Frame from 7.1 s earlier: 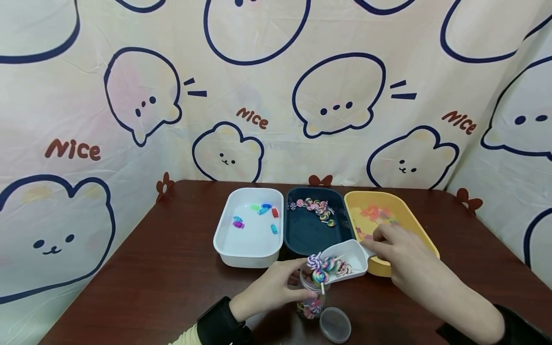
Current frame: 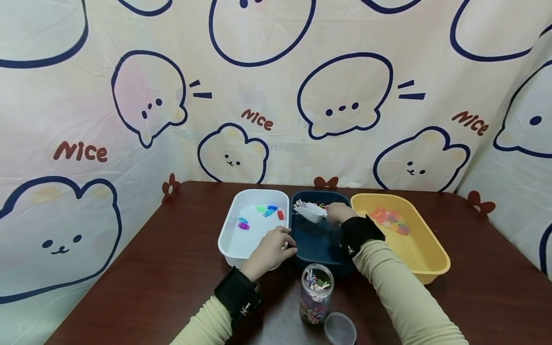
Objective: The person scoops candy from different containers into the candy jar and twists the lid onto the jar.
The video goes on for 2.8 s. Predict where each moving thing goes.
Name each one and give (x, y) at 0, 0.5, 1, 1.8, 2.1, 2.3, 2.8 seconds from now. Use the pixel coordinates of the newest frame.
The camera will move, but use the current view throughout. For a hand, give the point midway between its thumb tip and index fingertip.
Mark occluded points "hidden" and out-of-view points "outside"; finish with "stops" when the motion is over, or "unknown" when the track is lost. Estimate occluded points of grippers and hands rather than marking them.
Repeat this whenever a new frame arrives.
white plastic scoop: hidden (318, 199) (336, 223) (346, 266) (348, 263) stops
bunch of swirl lollipop candies: hidden (306, 192) (324, 221) (336, 271) (339, 270) (340, 268) (324, 278)
left hand: (306, 250) (305, 250) (305, 250) (326, 278) stops

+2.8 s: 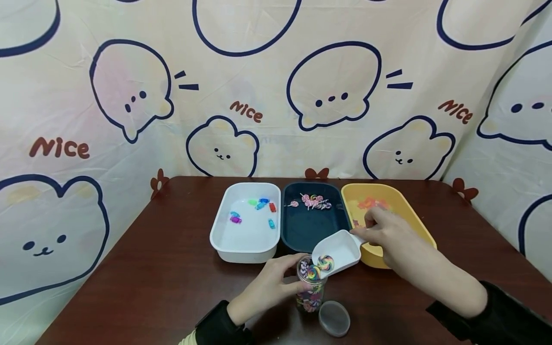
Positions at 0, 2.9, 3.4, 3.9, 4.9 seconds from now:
white plastic scoop: (339, 251) (262, 207) (246, 205) (247, 217) (251, 202)
bunch of blue and green candies: (257, 204) (257, 204) (257, 204) (257, 204) (243, 198)
left hand: (322, 270) (223, 223) stops
right hand: (371, 242) (278, 200) (267, 202) (263, 206) (267, 199)

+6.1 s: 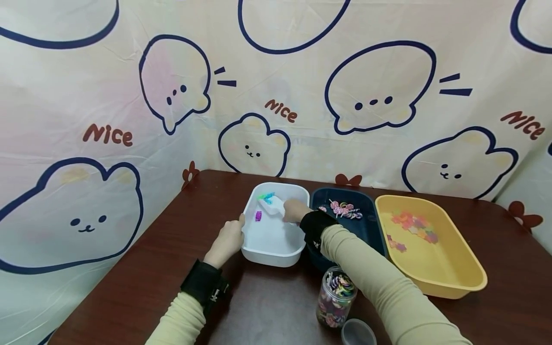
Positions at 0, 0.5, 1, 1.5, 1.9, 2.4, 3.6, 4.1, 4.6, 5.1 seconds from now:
white plastic scoop: (273, 206) (274, 202) (274, 205) (272, 202) (278, 191) (347, 210) (366, 272) (373, 270) (381, 271) (379, 265)
bunch of blue and green candies: (267, 197) (271, 194) (273, 198) (272, 201) (278, 190) (347, 210) (368, 278) (346, 284) (347, 281) (346, 279)
left hand: (250, 223) (250, 223) (250, 223) (251, 223) (251, 223) (251, 223) (350, 284) stops
right hand: (294, 219) (294, 219) (295, 222) (294, 219) (303, 206) (384, 231) (419, 269) (425, 266) (434, 266) (432, 259)

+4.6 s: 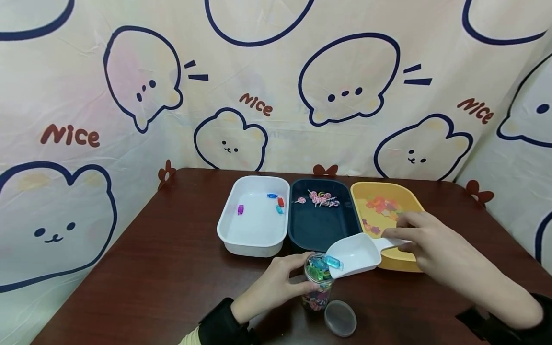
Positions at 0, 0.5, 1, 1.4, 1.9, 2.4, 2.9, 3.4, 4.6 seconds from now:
white plastic scoop: (356, 254) (354, 249) (341, 252) (350, 258) (354, 260) (363, 257) (366, 266) (360, 276) (330, 234)
right hand: (402, 245) (400, 239) (388, 242) (396, 247) (396, 242) (404, 238) (409, 246) (402, 252) (356, 246)

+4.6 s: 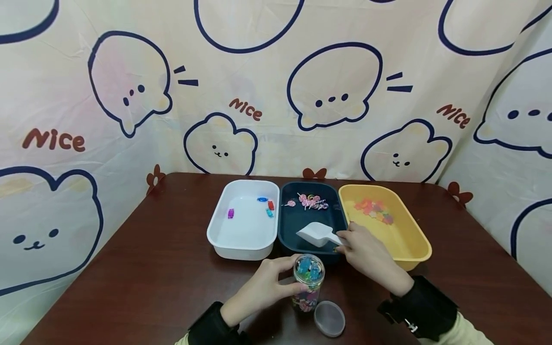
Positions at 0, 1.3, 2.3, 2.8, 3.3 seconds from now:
round translucent jar lid: (329, 318) (328, 318) (308, 268) stops
right hand: (344, 246) (328, 315) (307, 278) stops

